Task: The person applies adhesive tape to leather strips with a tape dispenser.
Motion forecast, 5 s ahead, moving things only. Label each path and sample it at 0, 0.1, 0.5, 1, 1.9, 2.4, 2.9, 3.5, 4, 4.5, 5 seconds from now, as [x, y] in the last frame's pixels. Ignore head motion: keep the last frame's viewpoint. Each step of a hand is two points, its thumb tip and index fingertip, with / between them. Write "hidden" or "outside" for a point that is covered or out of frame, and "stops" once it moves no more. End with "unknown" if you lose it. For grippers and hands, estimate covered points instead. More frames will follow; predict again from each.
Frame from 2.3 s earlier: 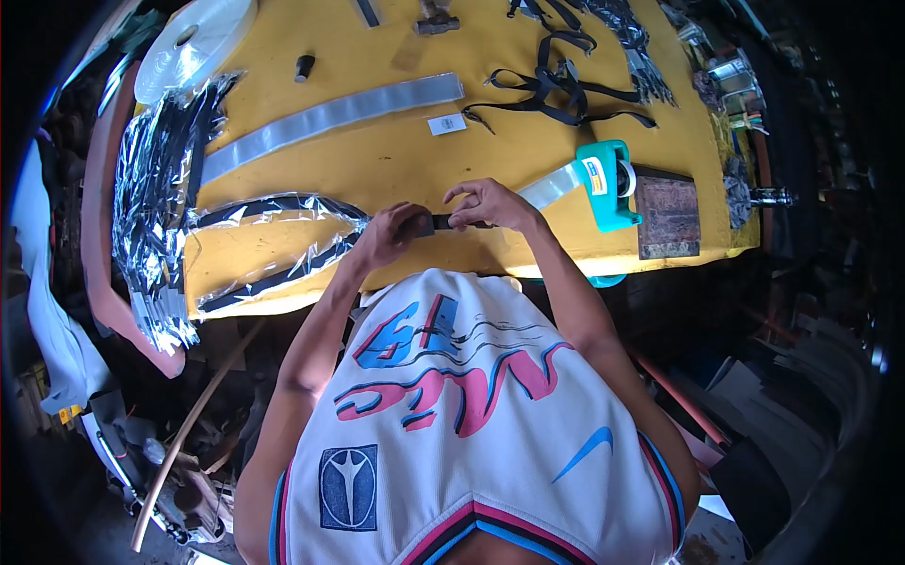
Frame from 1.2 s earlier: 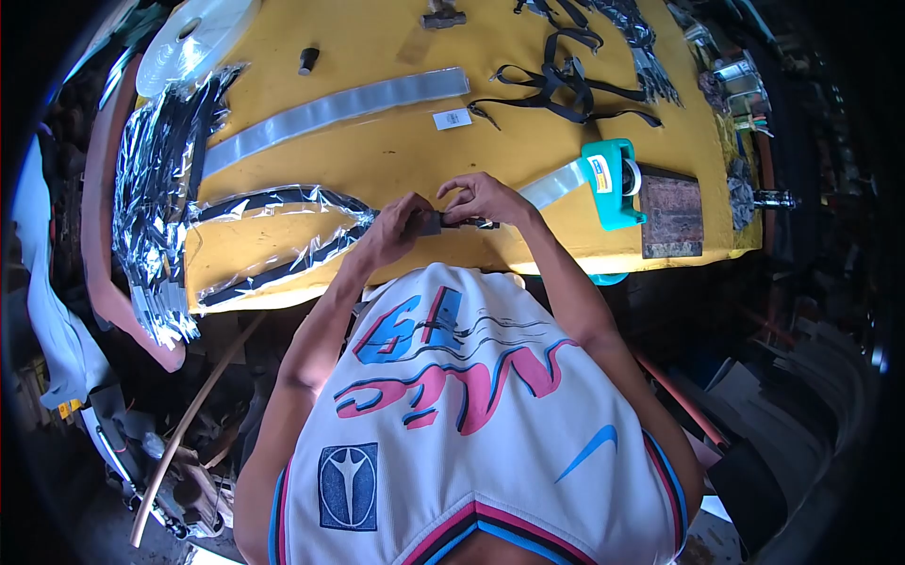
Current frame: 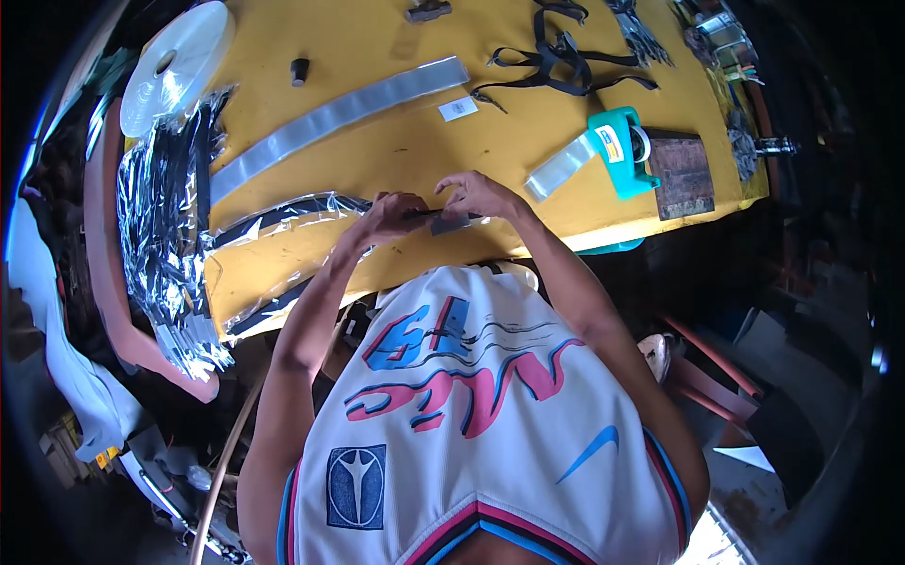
black Y-shaped leather strap in clear plastic sleeves: [393, 216] [391, 217] [377, 216] [377, 218] [372, 213] [375, 214] [375, 213] [376, 214] [377, 212] [390, 210] [379, 211]
left hand: [427, 222]/[425, 215] [429, 222]/[429, 215] [384, 217]/[386, 208] [379, 217]/[382, 212] [378, 211]/[378, 205] [379, 212]/[378, 205] [378, 211]/[380, 205] [378, 212]/[382, 205] [391, 212]/[386, 208] [387, 212]/[385, 208] [385, 207]/[385, 203]
right hand: [446, 219]/[437, 195] [441, 219]/[433, 195] [429, 217]/[423, 193] [410, 215]/[405, 194] [415, 213]/[409, 191] [406, 211]/[401, 190] [401, 211]/[394, 189] [397, 211]/[390, 188] [396, 211]/[393, 187] [533, 175]/[534, 161] [405, 217]/[390, 193]

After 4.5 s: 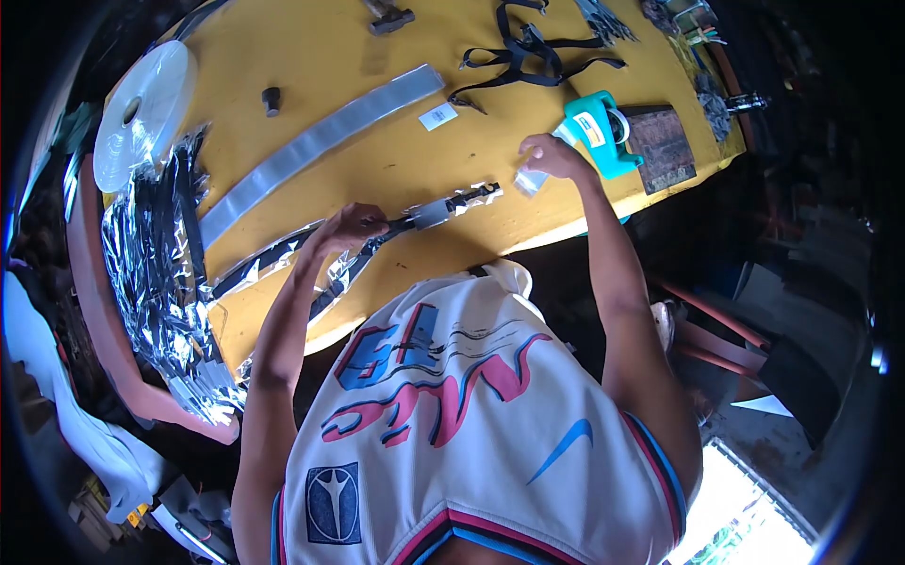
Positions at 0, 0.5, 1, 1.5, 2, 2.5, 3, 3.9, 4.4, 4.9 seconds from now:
left hand: [386, 231]/[382, 227] [383, 226]/[382, 221] [371, 227]/[373, 215] [374, 227]/[373, 211] [377, 226]/[377, 212] [372, 261]/[379, 237] [372, 267]/[391, 236] [378, 265]/[392, 237] stops
right hand: [521, 172]/[520, 158] [404, 233]/[385, 211] [398, 229]/[383, 210] [396, 238]/[380, 214] [392, 234]/[373, 212] [389, 229]/[375, 210] [391, 220]/[381, 204] [408, 221]/[406, 204] [396, 226]/[395, 213] [392, 211]/[390, 199]

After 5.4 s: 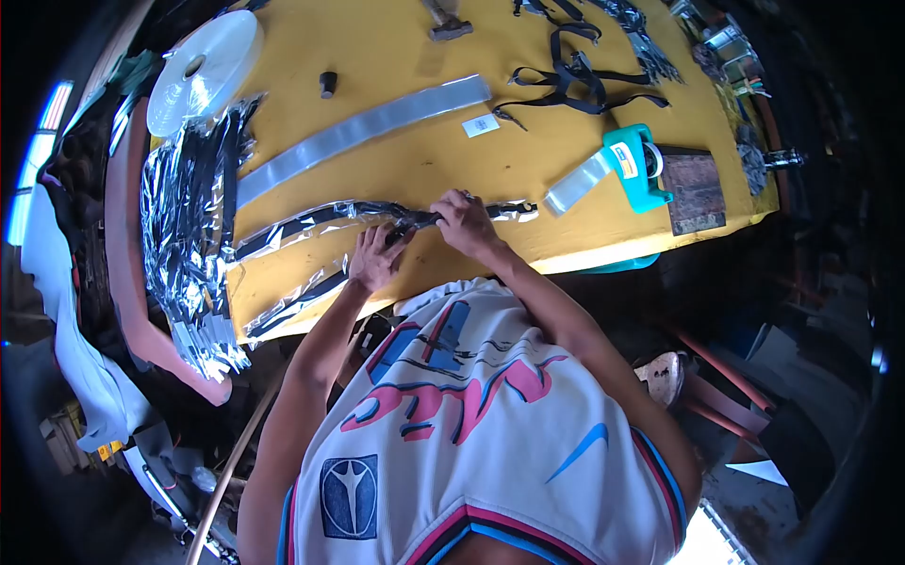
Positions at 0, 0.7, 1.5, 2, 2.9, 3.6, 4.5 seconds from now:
right hand: [439, 219]/[437, 212] [671, 185]/[670, 181] [666, 198]/[669, 189] [661, 206]/[668, 193] [626, 211]/[621, 208] [421, 200]/[419, 201] [409, 210]/[417, 217]

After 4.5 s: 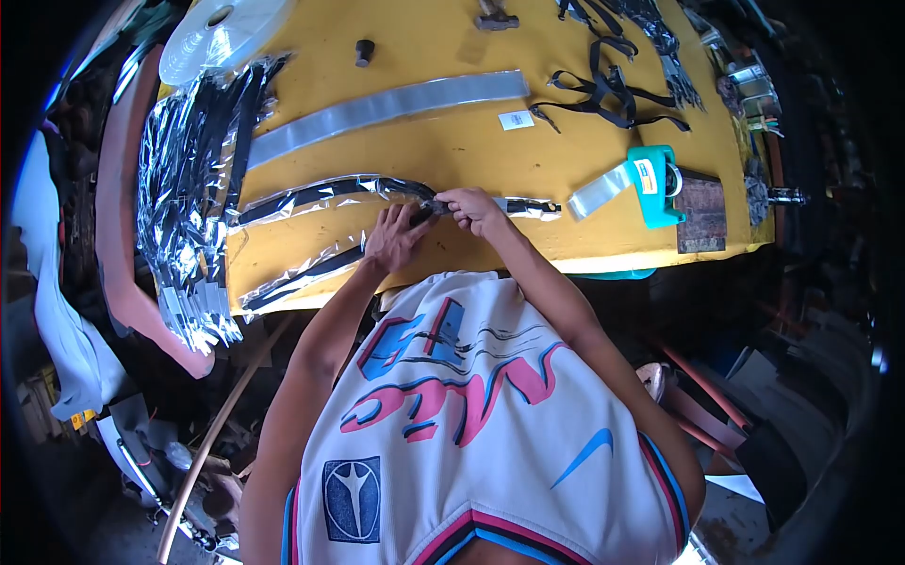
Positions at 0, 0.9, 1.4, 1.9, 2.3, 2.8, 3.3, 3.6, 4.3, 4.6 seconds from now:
black Y-shaped leather strap in clear plastic sleeves: [426, 202] [423, 201] [423, 199] [425, 198] [429, 202] [437, 198] [436, 202] [437, 200] [448, 197] [439, 198]
left hand: [418, 238]/[439, 215] [417, 239]/[439, 213] [418, 238]/[438, 215] [424, 229]/[438, 197] [437, 226]/[439, 195] [433, 205]/[442, 192] [449, 194]/[453, 184] [441, 216]/[449, 197] [438, 233]/[449, 210] [439, 230]/[440, 209]
right hand: [437, 194]/[445, 202] [436, 203]/[432, 202] [437, 204]/[444, 184] [439, 204]/[457, 184] [485, 222]/[489, 189] [498, 201]/[484, 188] [505, 196]/[499, 190] [498, 200]/[501, 193] [559, 202]/[563, 194] [466, 190]/[464, 184]

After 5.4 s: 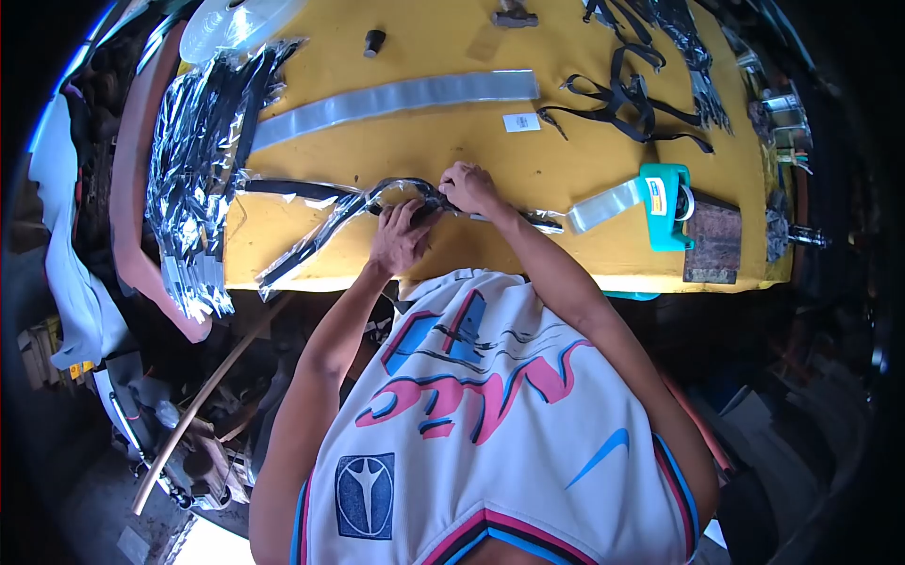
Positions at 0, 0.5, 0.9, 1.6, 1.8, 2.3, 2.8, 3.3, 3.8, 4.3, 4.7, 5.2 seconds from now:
right hand: [443, 187]/[444, 184] [445, 192]/[439, 189] [447, 192]/[440, 188] [441, 183]/[443, 177] [519, 166]/[521, 158] [709, 237]/[711, 235] [700, 230]/[701, 224] [692, 237]/[694, 226] [688, 249]/[693, 240] [684, 247]/[696, 244] [677, 246]/[696, 245] [614, 244]/[613, 231]

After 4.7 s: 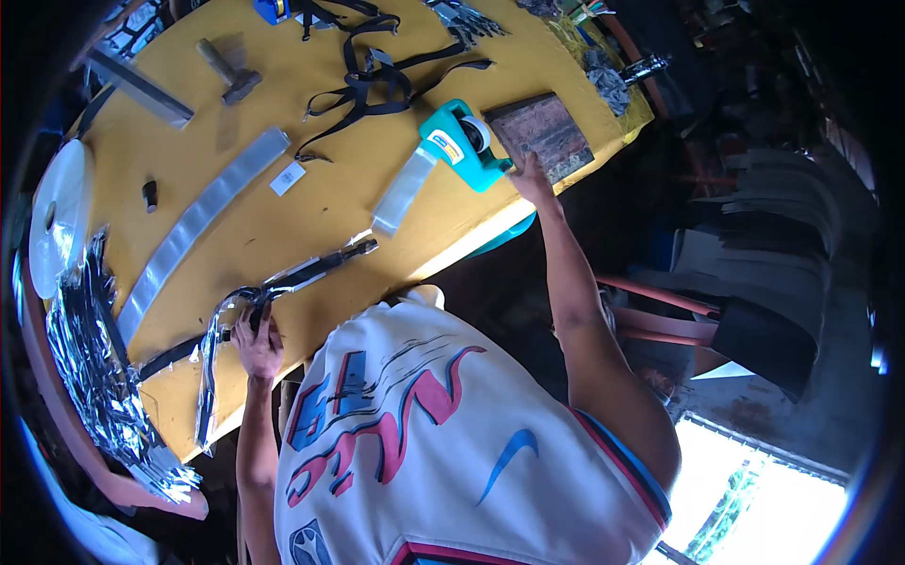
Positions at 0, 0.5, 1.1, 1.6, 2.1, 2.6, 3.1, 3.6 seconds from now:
right hand: [501, 172]/[522, 156] [401, 234]/[396, 223] [250, 281]/[253, 281] [258, 286]/[263, 291] [260, 289]/[261, 292] [266, 292]/[264, 287] [267, 290]/[270, 267] [266, 288]/[269, 270]

